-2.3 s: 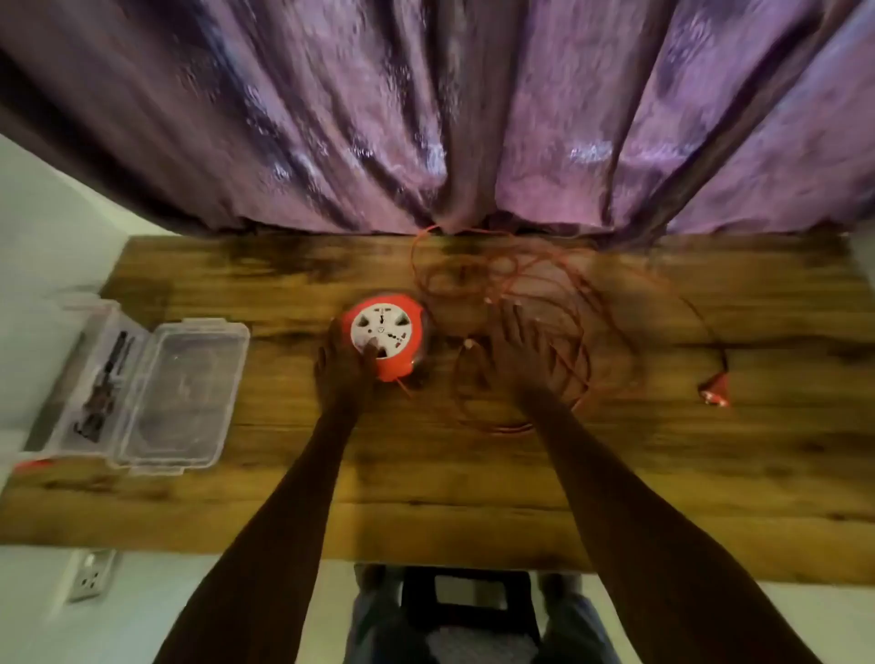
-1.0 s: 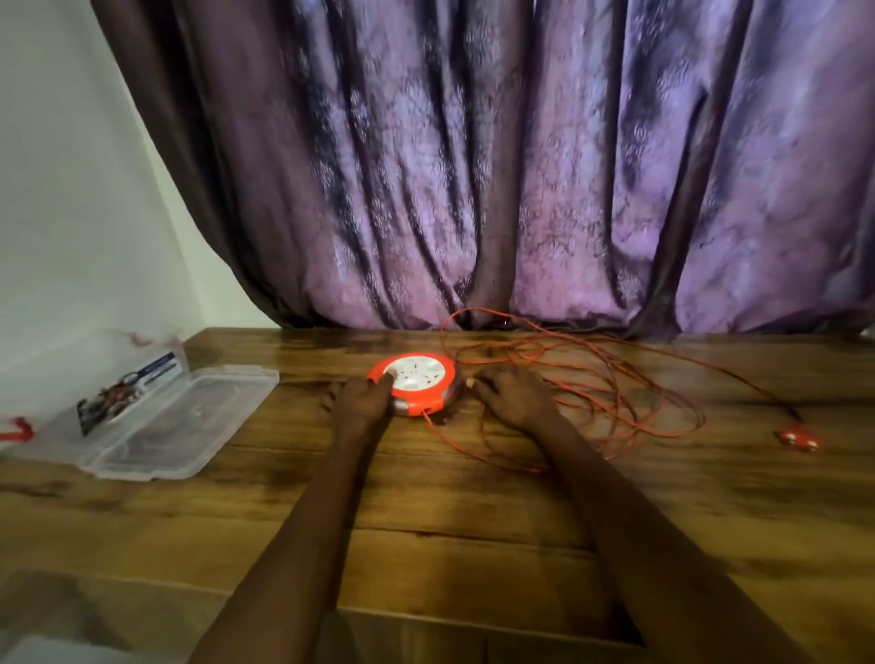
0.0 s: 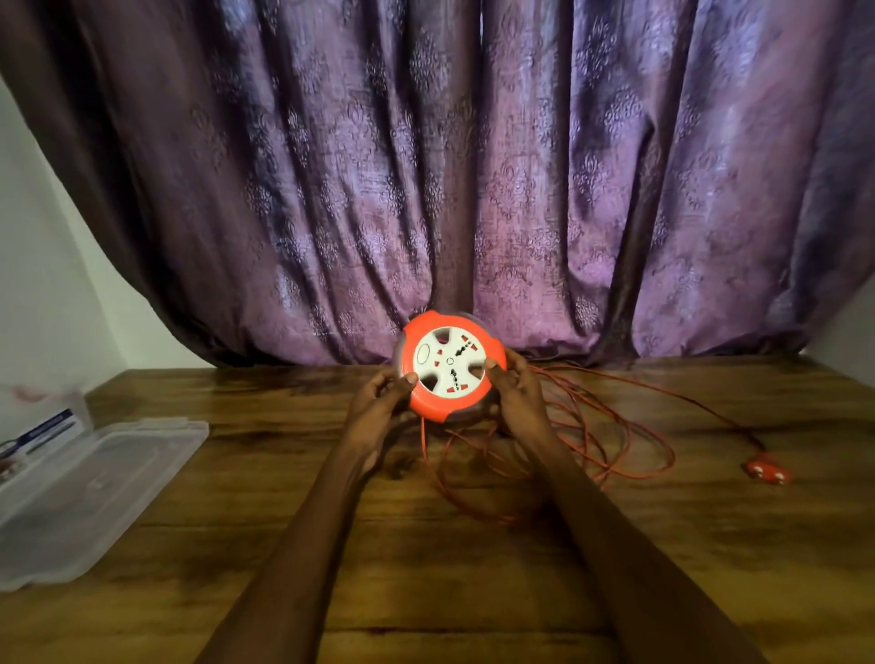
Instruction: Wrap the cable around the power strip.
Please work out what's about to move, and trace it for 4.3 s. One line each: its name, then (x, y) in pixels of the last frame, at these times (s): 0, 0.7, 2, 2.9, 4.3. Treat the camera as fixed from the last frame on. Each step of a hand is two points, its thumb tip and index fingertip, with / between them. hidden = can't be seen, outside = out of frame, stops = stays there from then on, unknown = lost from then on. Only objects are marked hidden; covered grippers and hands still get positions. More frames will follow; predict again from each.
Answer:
round orange and white power strip reel with cable: (450, 363) (447, 373) (560, 331) (524, 362) (482, 338)
left hand: (414, 381)/(414, 378) (416, 370)/(421, 366) (458, 406)/(471, 397) (415, 415)/(412, 415) (449, 368)/(449, 370)
right hand: (486, 363)/(491, 354) (462, 397)/(437, 373) (584, 334)/(591, 337) (543, 366)/(548, 367) (505, 348)/(516, 334)

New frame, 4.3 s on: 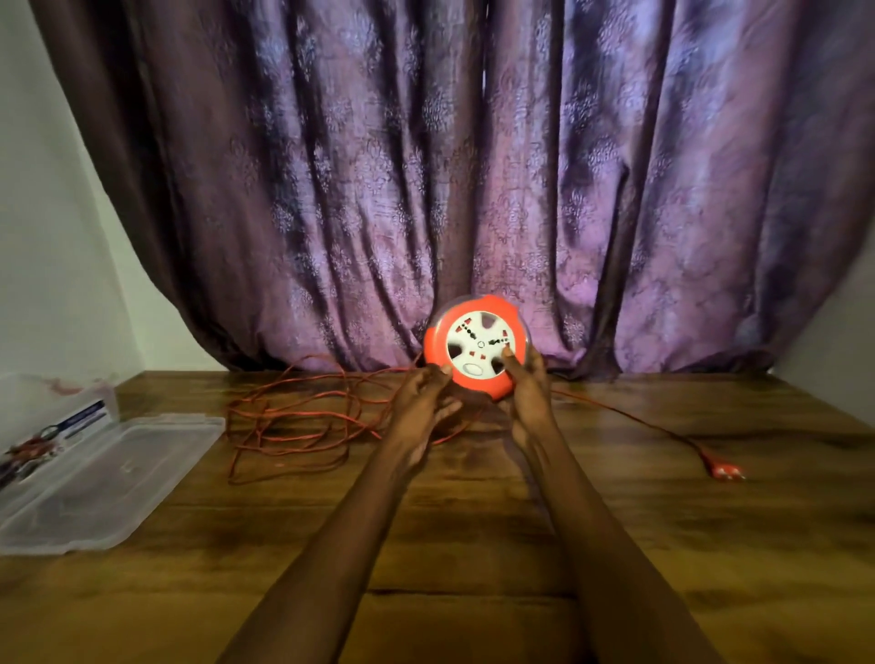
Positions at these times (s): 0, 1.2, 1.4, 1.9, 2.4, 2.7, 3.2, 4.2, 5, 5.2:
round orange and white power strip reel with cable: (479, 346) (482, 377) (459, 369) (448, 380) (455, 370) (443, 371) (454, 385) (443, 368) (464, 368) (453, 368)
left hand: (449, 371)/(449, 373) (454, 388)/(449, 384) (430, 376)/(425, 380) (424, 380)/(421, 383) (429, 375)/(428, 378) (413, 376)/(414, 374) (426, 381)/(427, 384) (414, 375)/(415, 377) (442, 369)/(440, 374) (428, 366)/(426, 373)
right hand: (499, 356)/(509, 344) (486, 356)/(483, 386) (478, 368)/(485, 378) (471, 395)/(445, 377) (461, 349)/(464, 376) (474, 377)/(463, 354) (478, 392)/(447, 386) (470, 375)/(464, 365) (450, 369)/(485, 348) (452, 349)/(459, 372)

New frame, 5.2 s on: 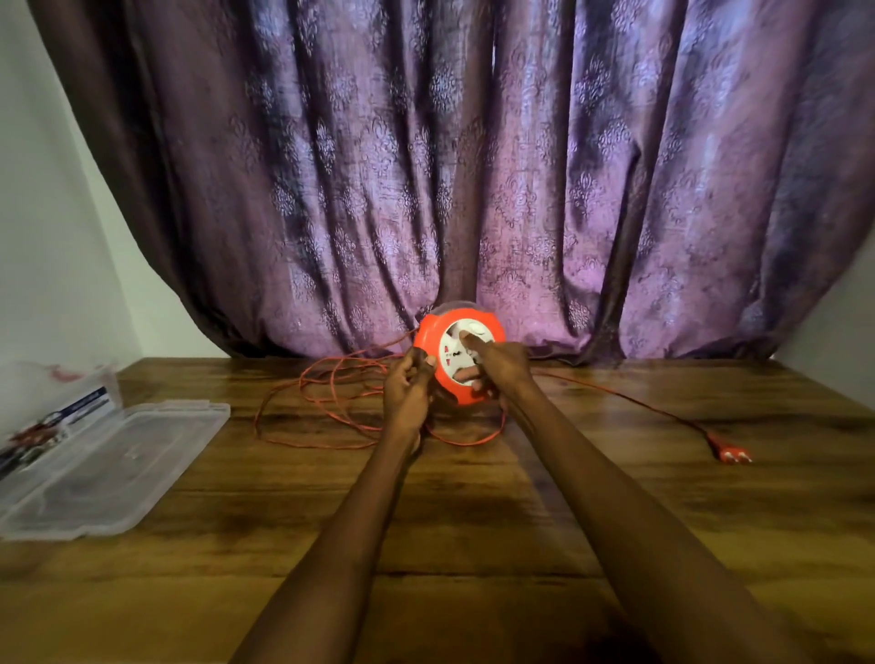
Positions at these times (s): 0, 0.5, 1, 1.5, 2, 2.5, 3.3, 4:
round orange and white power strip reel with cable: (461, 353) (447, 368) (467, 357) (447, 356) (458, 362) (454, 355) (466, 359) (449, 374)
left hand: (437, 352)/(433, 359) (417, 363)/(421, 361) (443, 363)/(436, 367) (417, 355)/(420, 353) (432, 362)/(431, 363) (425, 357)/(424, 366) (440, 364)/(441, 365) (420, 366)/(423, 363)
right hand: (460, 334)/(466, 357) (474, 379)/(453, 381) (465, 374)/(475, 332) (473, 359)/(469, 348) (477, 375)/(450, 353) (458, 340)/(459, 365) (462, 374)/(468, 329) (485, 377)/(453, 374)

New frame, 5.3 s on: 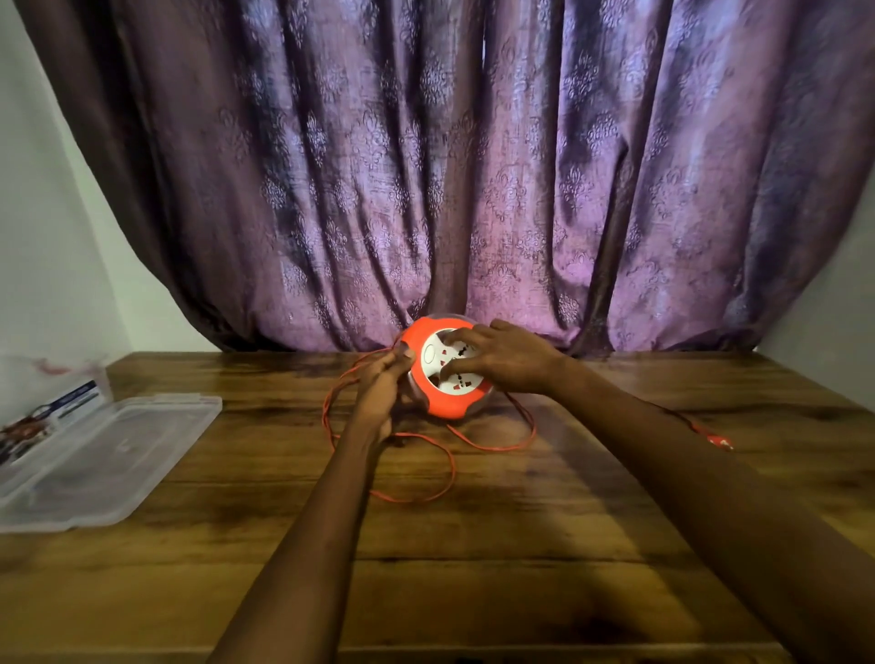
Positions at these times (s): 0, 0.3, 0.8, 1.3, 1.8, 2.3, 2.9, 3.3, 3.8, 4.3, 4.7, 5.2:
round orange and white power strip reel with cable: (447, 366) (460, 354) (444, 346) (450, 369) (463, 347) (442, 362) (460, 346) (441, 349) (455, 363) (462, 355) (468, 355) (481, 333)
left hand: (415, 356)/(420, 352) (434, 360)/(435, 355) (415, 353)/(417, 345) (417, 359)/(422, 360) (433, 357)/(434, 350) (408, 352)/(412, 354) (435, 350)/(433, 344) (410, 354)/(408, 347) (425, 356)/(429, 356) (436, 356)/(437, 349) (410, 353)/(419, 349) (410, 356)/(412, 352)
right hand: (479, 373)/(440, 371) (472, 376)/(454, 338) (460, 341)/(471, 353) (475, 371)/(438, 377) (458, 325)/(467, 353) (473, 367)/(434, 370) (447, 320)/(466, 351) (473, 362)/(451, 346) (483, 374)/(451, 370) (446, 339)/(471, 363) (454, 342)/(487, 341) (463, 335)/(499, 322)

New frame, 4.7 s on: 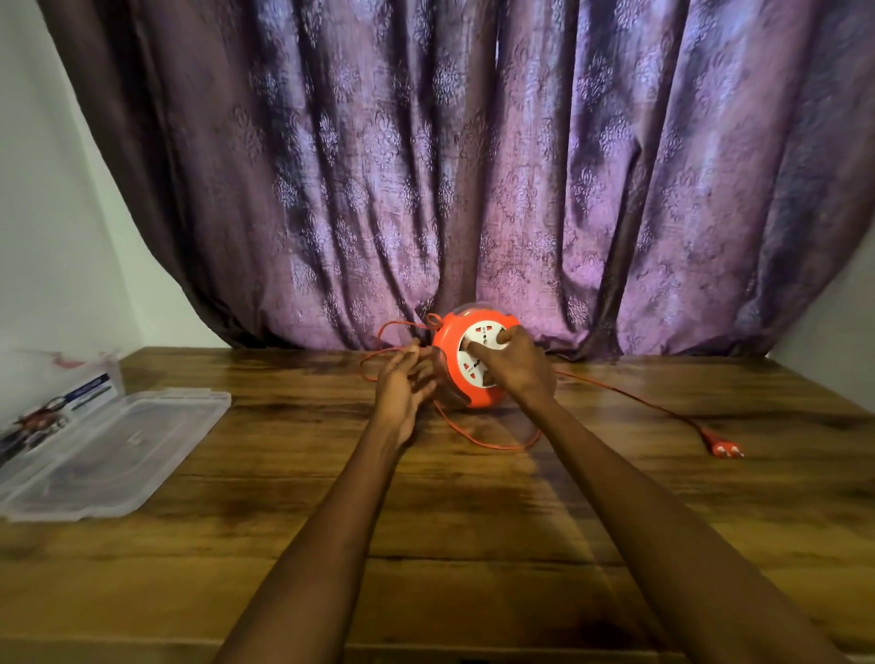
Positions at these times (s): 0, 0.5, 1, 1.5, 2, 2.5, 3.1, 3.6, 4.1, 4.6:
round orange and white power strip reel with cable: (476, 356) (489, 333) (489, 330) (479, 339) (473, 338) (451, 350) (467, 346) (442, 345) (450, 361) (453, 344)
left hand: (418, 352)/(427, 349) (418, 356)/(420, 352) (364, 361)/(370, 358) (455, 374)/(445, 343) (454, 367)/(448, 353) (424, 357)/(429, 357) (445, 361)/(441, 349) (415, 357)/(415, 361) (426, 362)/(425, 373) (428, 357)/(428, 351)
right hand: (462, 343)/(495, 342) (472, 336)/(508, 323) (474, 338)/(505, 316) (461, 332)/(498, 323) (474, 319)/(475, 348) (483, 368)/(456, 360) (451, 349)/(481, 324) (469, 347)/(464, 341) (479, 374)/(450, 368) (455, 327)/(460, 352)

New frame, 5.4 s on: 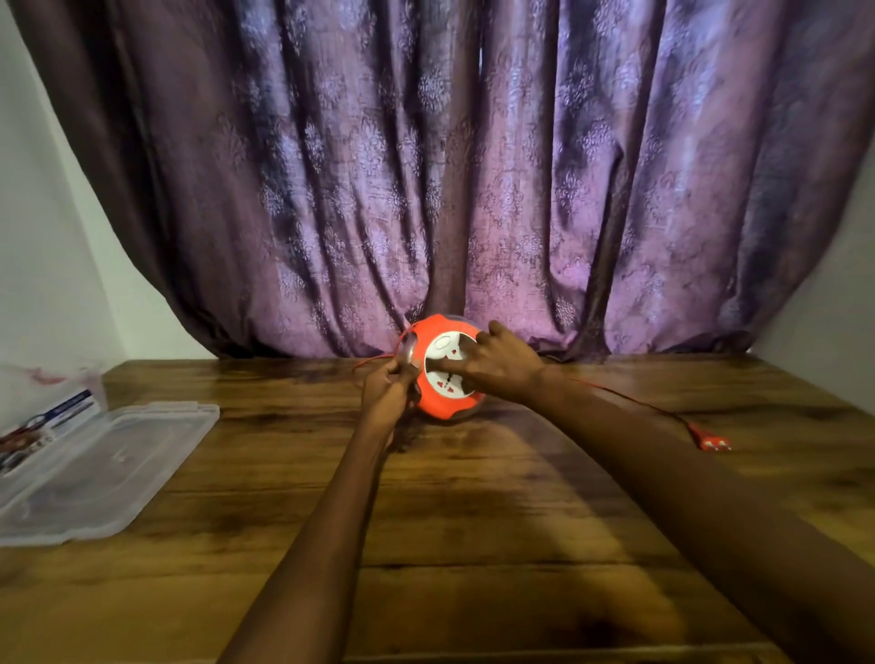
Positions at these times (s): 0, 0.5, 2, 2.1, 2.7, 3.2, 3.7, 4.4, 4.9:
round orange and white power strip reel with cable: (444, 366) (450, 346) (455, 345) (447, 347) (447, 360) (460, 351) (427, 339) (458, 340) (454, 339)
left hand: (415, 365)/(416, 375) (425, 365)/(420, 351) (429, 361)/(420, 347) (420, 358)/(414, 349) (414, 359)/(418, 366) (433, 360)/(423, 343) (400, 353)/(402, 347) (431, 356)/(427, 344) (425, 348)/(411, 341)
right hand: (477, 387)/(444, 366) (451, 330)/(456, 355) (457, 331)/(460, 350) (455, 340)/(454, 358) (471, 371)/(437, 365) (444, 334)/(464, 354) (456, 356)/(444, 338) (467, 365)/(444, 326) (448, 322)/(457, 346)

